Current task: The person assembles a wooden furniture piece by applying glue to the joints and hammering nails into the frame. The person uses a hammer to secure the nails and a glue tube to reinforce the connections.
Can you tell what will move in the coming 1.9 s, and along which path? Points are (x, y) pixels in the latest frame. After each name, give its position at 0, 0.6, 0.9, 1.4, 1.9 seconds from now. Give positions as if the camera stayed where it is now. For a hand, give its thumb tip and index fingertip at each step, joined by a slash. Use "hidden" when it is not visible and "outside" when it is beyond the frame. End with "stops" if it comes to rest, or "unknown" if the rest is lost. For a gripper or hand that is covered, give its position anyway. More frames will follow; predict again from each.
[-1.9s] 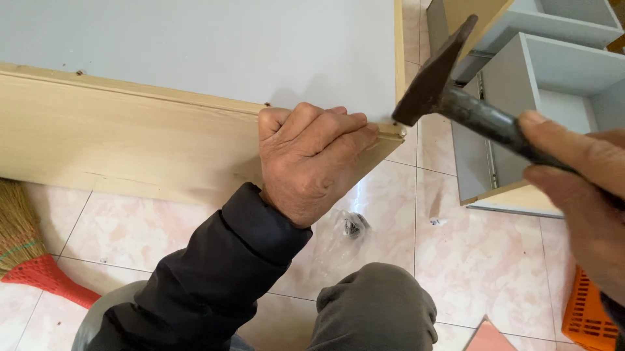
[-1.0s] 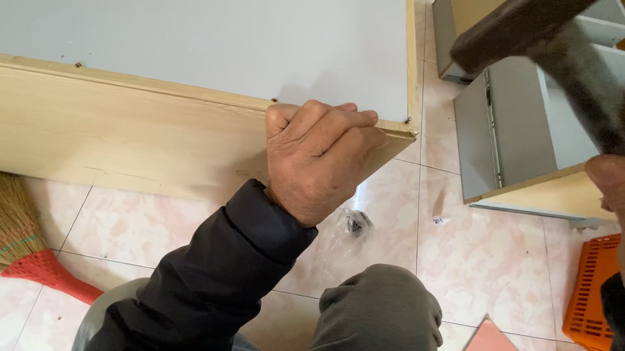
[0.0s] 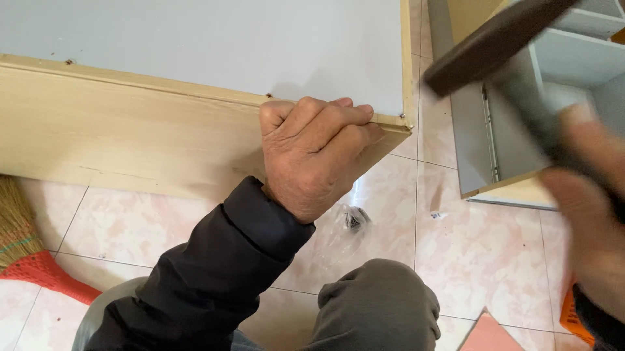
dark metal hammer: (524, 113) (516, 123) (494, 129) (419, 236) (397, 270)
left hand: (362, 107)/(367, 137) (373, 110)/(368, 140) (361, 105)/(372, 139) (377, 189)/(383, 195) (343, 227)/(348, 223)

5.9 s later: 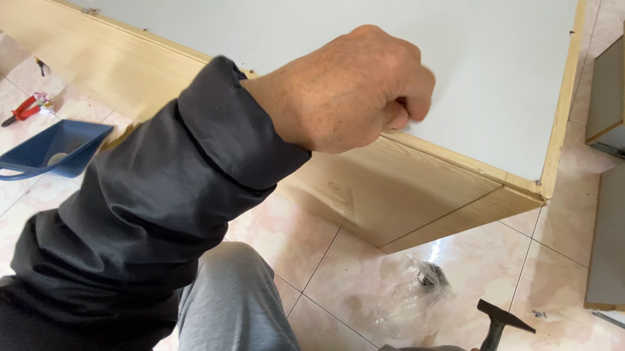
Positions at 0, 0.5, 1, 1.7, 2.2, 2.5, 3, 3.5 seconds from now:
dark metal hammer: hidden hidden (543, 167) (505, 159) (520, 146) (520, 135) (513, 128) (523, 129)
small metal nail: hidden (398, 108) (403, 117) (402, 130) (397, 137) (398, 137) stops
left hand: (380, 108)/(401, 129) (395, 123)/(407, 78) (402, 133)/(402, 91) (403, 142)/(407, 97) (381, 154)/(402, 94) (394, 165)/(385, 123) (399, 153)/(388, 135) (404, 147)/(405, 139)

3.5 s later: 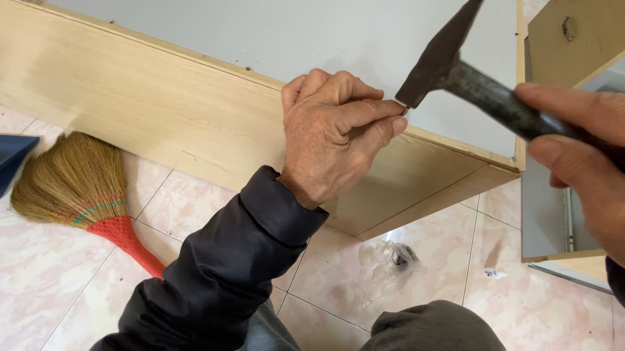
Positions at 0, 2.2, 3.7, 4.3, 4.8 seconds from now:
dark metal hammer: (496, 100) (515, 92) (482, 133) (518, 117) (485, 125)
left hand: (403, 122)/(404, 114) (394, 122)/(385, 124) (380, 117)/(373, 131) (382, 118)/(374, 128) (381, 120)/(365, 119)
right hand: (549, 140)/(520, 87) (576, 163)/(553, 98) (508, 183)/(511, 127) (552, 178)/(548, 154) (526, 173)/(524, 118)

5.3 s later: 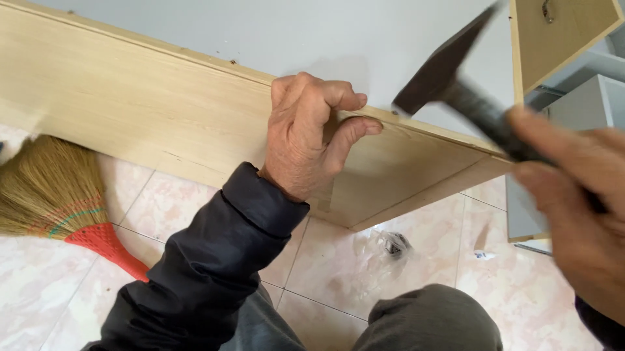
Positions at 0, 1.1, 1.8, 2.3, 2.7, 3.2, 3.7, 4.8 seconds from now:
dark metal hammer: (485, 119) hidden (440, 271) (429, 254) (432, 262) (427, 258) (421, 248) (412, 245)
left hand: (378, 117)/(352, 106) (382, 122)/(399, 116) (409, 125)/(411, 118) (351, 138)/(337, 95) (438, 237)/(440, 229) (516, 166)/(518, 142) (560, 51)/(532, 32) (552, 55)/(537, 6)
right hand: (523, 167)/(518, 109) (607, 256)/(577, 246) (429, 279)/(429, 285) (413, 257)/(418, 271) (418, 266)/(423, 278) (421, 265)/(419, 274) (418, 260)/(423, 258) (415, 259)/(419, 256)

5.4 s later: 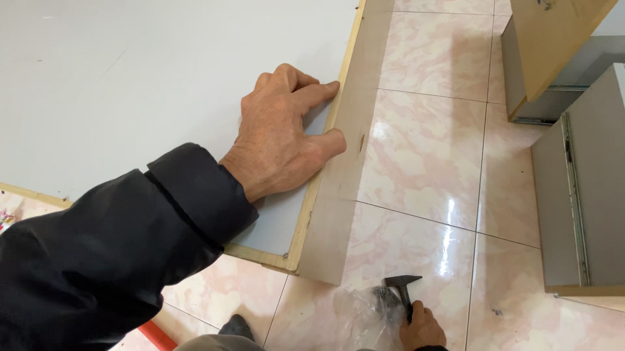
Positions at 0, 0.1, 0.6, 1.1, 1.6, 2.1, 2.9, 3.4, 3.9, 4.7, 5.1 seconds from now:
dark metal hammer: (406, 301) (404, 300) (409, 312) (446, 243) (311, 56) (287, 82) (390, 216) (414, 293) (413, 318) stops
small white glue tube: (498, 312) (498, 312) (498, 312) (498, 312) (498, 312) (498, 312) (498, 312) (498, 312) (478, 340) (503, 321) (512, 211)
left hand: (336, 133)/(338, 85) (337, 133)/(332, 86) (339, 141)/(308, 113) (302, 218)/(319, 125) (305, 217)/(317, 130) (300, 220)/(312, 138) (297, 179)/(321, 99) unknown
right hand: (404, 316)/(413, 312) (404, 317)/(413, 312) (413, 343)/(418, 330) (455, 283)/(467, 261) (408, 110)/(394, 69) (393, 122)/(381, 84) (404, 250)/(419, 240) (414, 309)/(423, 309) (460, 318)/(485, 332) (483, 307)/(488, 315) (476, 208)/(487, 198)

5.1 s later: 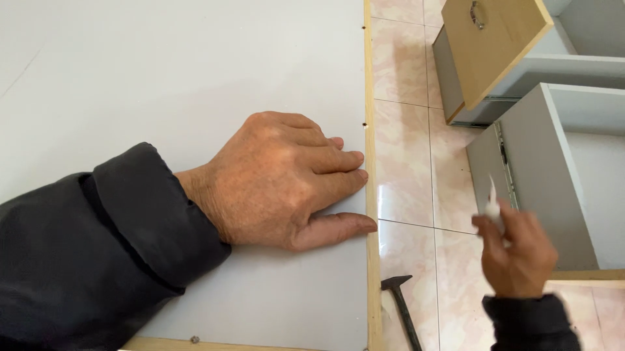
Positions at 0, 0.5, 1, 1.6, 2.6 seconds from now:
small white glue tube: (494, 212) (480, 132) (471, 128) stops
left hand: (378, 217)/(342, 185) (374, 223)/(324, 193) (375, 226)/(323, 194) stops
right hand: (478, 216)/(488, 206) (484, 129)/(491, 112) (477, 123)/(481, 111) (471, 121)/(476, 109) (472, 115)/(476, 107)

